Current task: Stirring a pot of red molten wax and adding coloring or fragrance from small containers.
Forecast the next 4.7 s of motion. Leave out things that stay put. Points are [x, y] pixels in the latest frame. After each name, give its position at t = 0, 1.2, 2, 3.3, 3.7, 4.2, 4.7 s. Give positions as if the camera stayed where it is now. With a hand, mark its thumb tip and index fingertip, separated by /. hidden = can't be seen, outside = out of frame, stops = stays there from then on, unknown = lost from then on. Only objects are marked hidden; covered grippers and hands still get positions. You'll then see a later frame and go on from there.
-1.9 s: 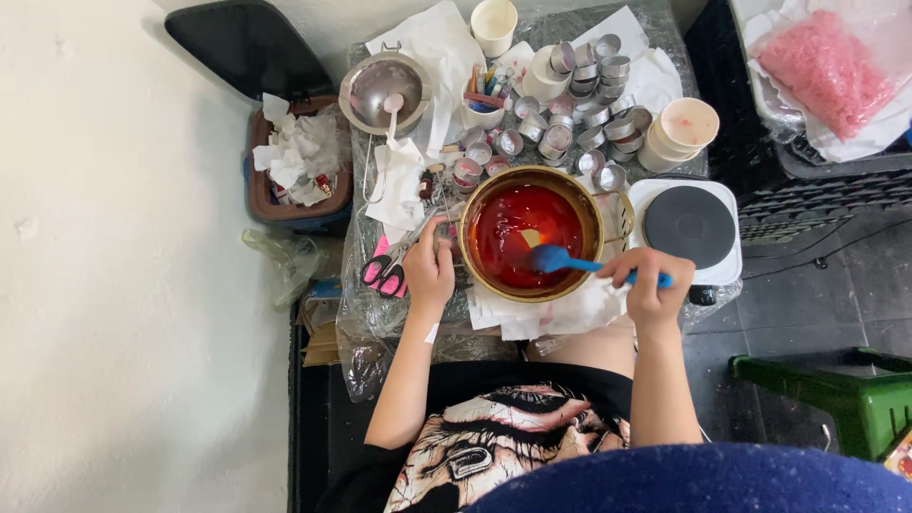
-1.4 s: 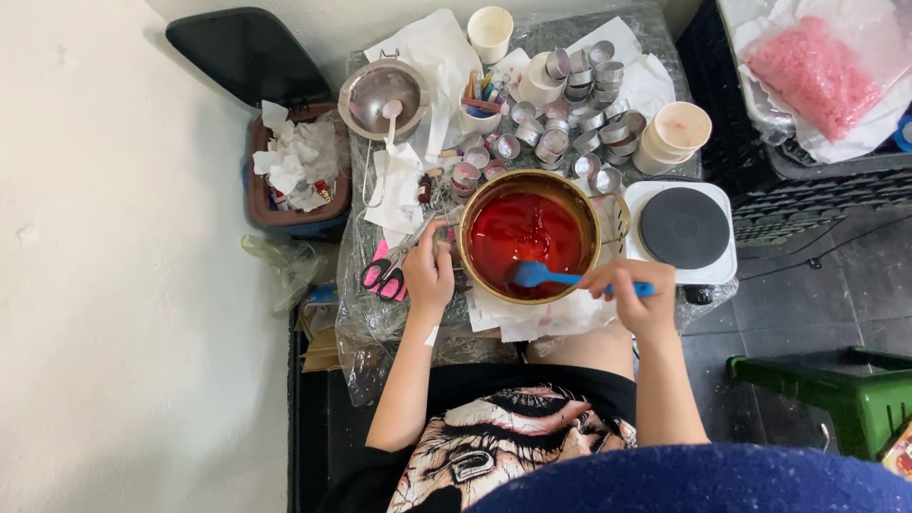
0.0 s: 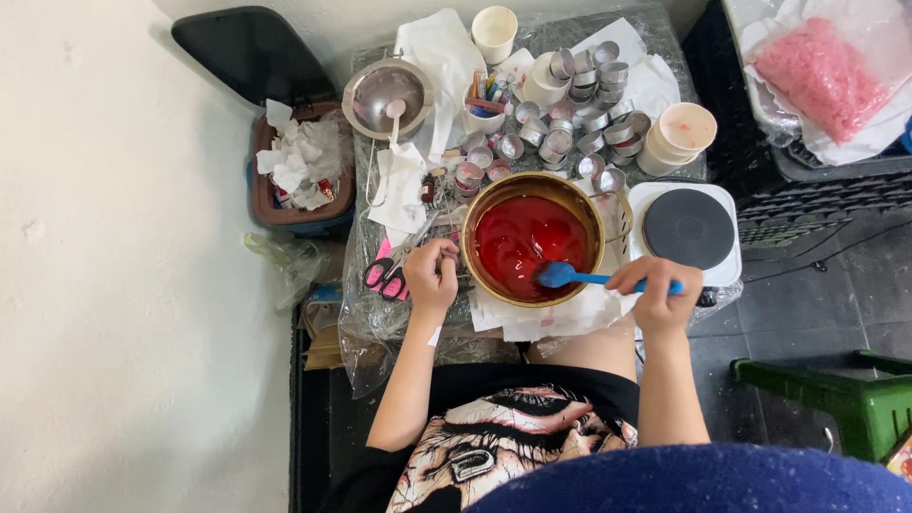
blue silicone spatula: [601, 279] [587, 248] [597, 284] [551, 246] [584, 289] [595, 276] [590, 263]
left hand: [445, 256]/[452, 251] [445, 253]/[452, 250] [445, 254]/[453, 251] [445, 252]/[454, 249] [446, 250]/[454, 249] [445, 250]/[453, 249] [454, 236]/[437, 217]
right hand: [654, 260]/[631, 288] [605, 239]/[600, 254] [636, 266]/[618, 296] [563, 247]/[556, 254] [617, 274]/[600, 301] [628, 257]/[608, 285] [623, 250]/[602, 269]

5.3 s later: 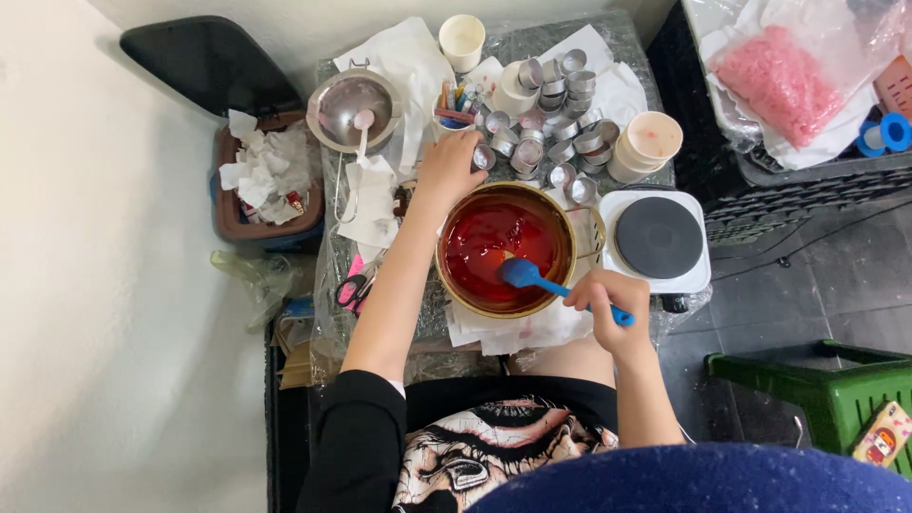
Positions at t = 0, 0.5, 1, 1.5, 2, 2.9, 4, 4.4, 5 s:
blue silicone spatula: [560, 291] [564, 272] [549, 280] [549, 279] [550, 279] [550, 279] [573, 261] [601, 256] [575, 270]
small aluminum tealight cup: [527, 152] [527, 152] [527, 152] [527, 152] [527, 152] [527, 136] [459, 224] [489, 231] [496, 229]
left hand: [484, 170]/[479, 139] [479, 167]/[478, 134] [488, 172]/[488, 145] [493, 171]/[480, 143] [497, 153]/[484, 142] [519, 136]/[525, 123] [465, 239]/[452, 205] [493, 251]/[482, 216] [506, 251]/[496, 213]
right hand: [590, 283]/[578, 301] [583, 278]/[573, 283] [568, 283]/[558, 287] [568, 282]/[558, 286] [569, 281]/[559, 287] [566, 282]/[556, 284] [616, 267]/[606, 269] [657, 275]/[642, 273] [616, 294]/[612, 290]

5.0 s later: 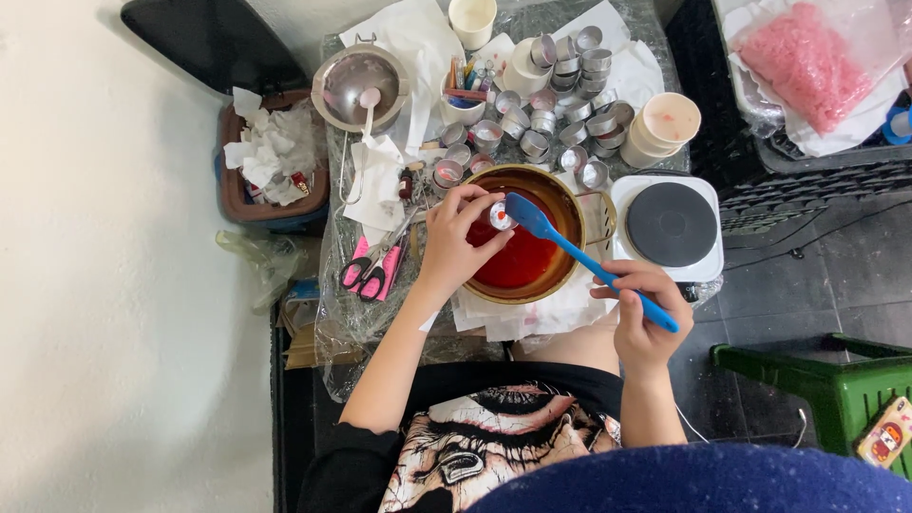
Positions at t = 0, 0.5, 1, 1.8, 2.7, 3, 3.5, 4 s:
blue silicone spatula: [583, 258] [601, 241] [542, 266] [548, 270] [549, 254] [536, 276] [544, 271] [536, 274]
small aluminum tealight cup: [502, 215] [495, 218] [482, 225] [457, 232] [453, 237] [453, 230] [459, 230] [462, 233]
left hand: [511, 237]/[501, 198] [502, 240]/[490, 205] [488, 243]/[474, 208] [468, 246]/[449, 218] [469, 251]/[442, 224] [465, 242]/[442, 215] [467, 241]/[452, 213] [467, 245]/[445, 223]
right hand: [626, 283]/[621, 279] [661, 256]/[642, 258] [552, 274]/[562, 277] [565, 270]/[572, 275] [562, 255]/[566, 253] [551, 275]/[552, 270] [563, 273]/[562, 267] [552, 280]/[553, 273]

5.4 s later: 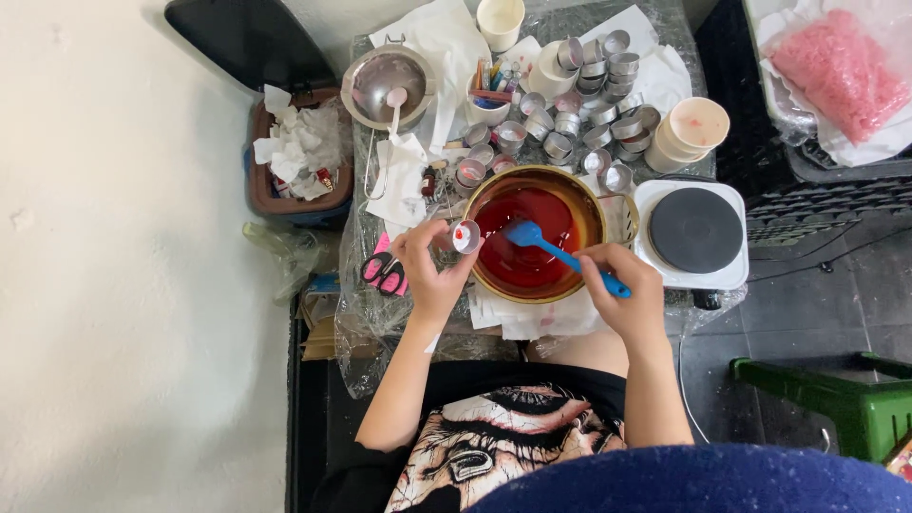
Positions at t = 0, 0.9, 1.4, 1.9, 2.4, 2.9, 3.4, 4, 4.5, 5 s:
blue silicone spatula: [563, 256] [563, 258] [567, 261] [569, 265] [570, 264] [574, 279] [566, 292] [567, 265] [571, 272] [572, 284]
small aluminum tealight cup: [465, 237] [457, 247] [473, 238] [481, 230] [477, 229] [486, 226] [467, 219] [452, 221] [465, 225] [459, 215]
left hand: [479, 242]/[442, 223] [484, 240]/[448, 235] [487, 243]/[469, 218] [490, 245]/[474, 215] [482, 244]/[466, 213] [488, 241]/[474, 213] [476, 235]/[455, 205] [462, 234]/[439, 208] [473, 241]/[456, 211] [472, 233]/[452, 203]
right hand: [585, 258]/[585, 257] [581, 261]/[581, 260] [588, 264]/[585, 261] [585, 265]/[585, 266] [595, 263]/[591, 265] [600, 269]/[592, 279] [586, 282]/[580, 287] [580, 268]/[586, 268] [588, 266]/[588, 273] [583, 283]/[586, 288]

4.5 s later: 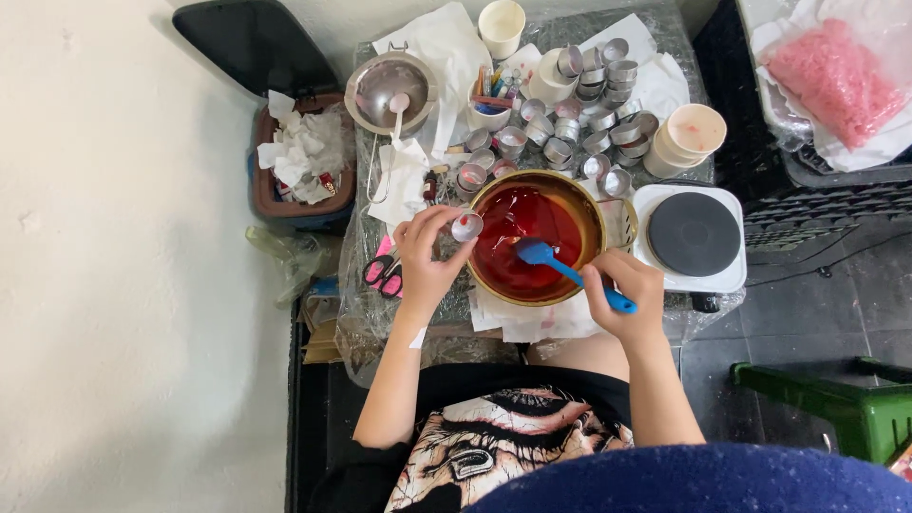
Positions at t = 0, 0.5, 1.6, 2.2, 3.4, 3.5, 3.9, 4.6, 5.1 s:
blue silicone spatula: [570, 274] [572, 285] [596, 280] [604, 218] [519, 196] [516, 198] [518, 217] [566, 188] [549, 187]
small aluminum tealight cup: [466, 227] [460, 217] [464, 209] [449, 238] [449, 238] [449, 238] [449, 238] [449, 238] hidden
left hand: [474, 242]/[457, 213] [473, 235]/[453, 205] [490, 203]/[470, 168] [446, 251]/[438, 211] [443, 246]/[457, 215] [443, 247]/[457, 215] [442, 247]/[458, 216] [448, 249]/[451, 212] [442, 248]/[461, 219]
right hand: [587, 267]/[587, 274] [582, 284]/[585, 289] [615, 268]/[606, 273] [609, 216]/[620, 215] [529, 202]/[526, 201] [529, 207]/[527, 205] [525, 226]/[530, 228] [570, 185]/[570, 174] [552, 185]/[552, 179]

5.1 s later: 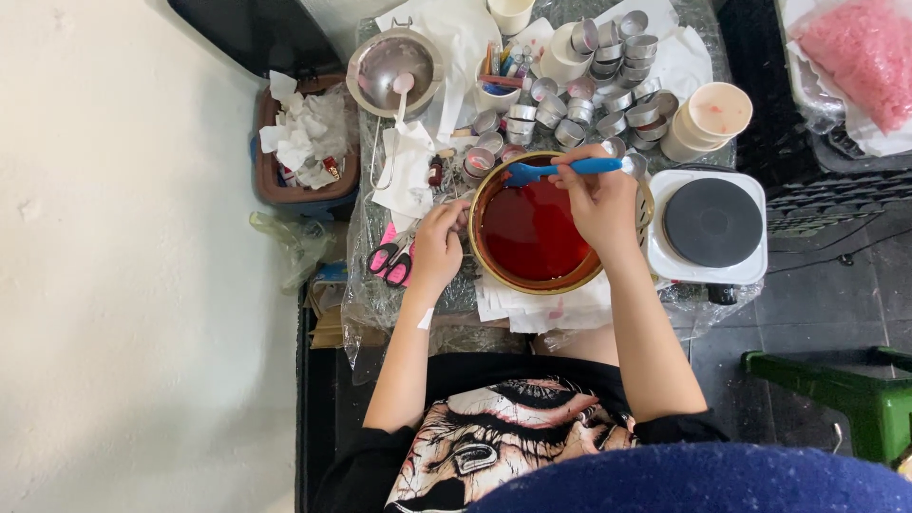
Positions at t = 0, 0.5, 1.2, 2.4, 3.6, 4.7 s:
blue silicone spatula: [560, 170] [525, 195] [581, 164] [560, 171] [516, 223] [538, 219]
right hand: [563, 167]/[563, 161] [528, 201]/[523, 194] [570, 152]/[580, 152] [546, 174]/[556, 165] [511, 226]/[507, 218] [528, 226]/[529, 223]

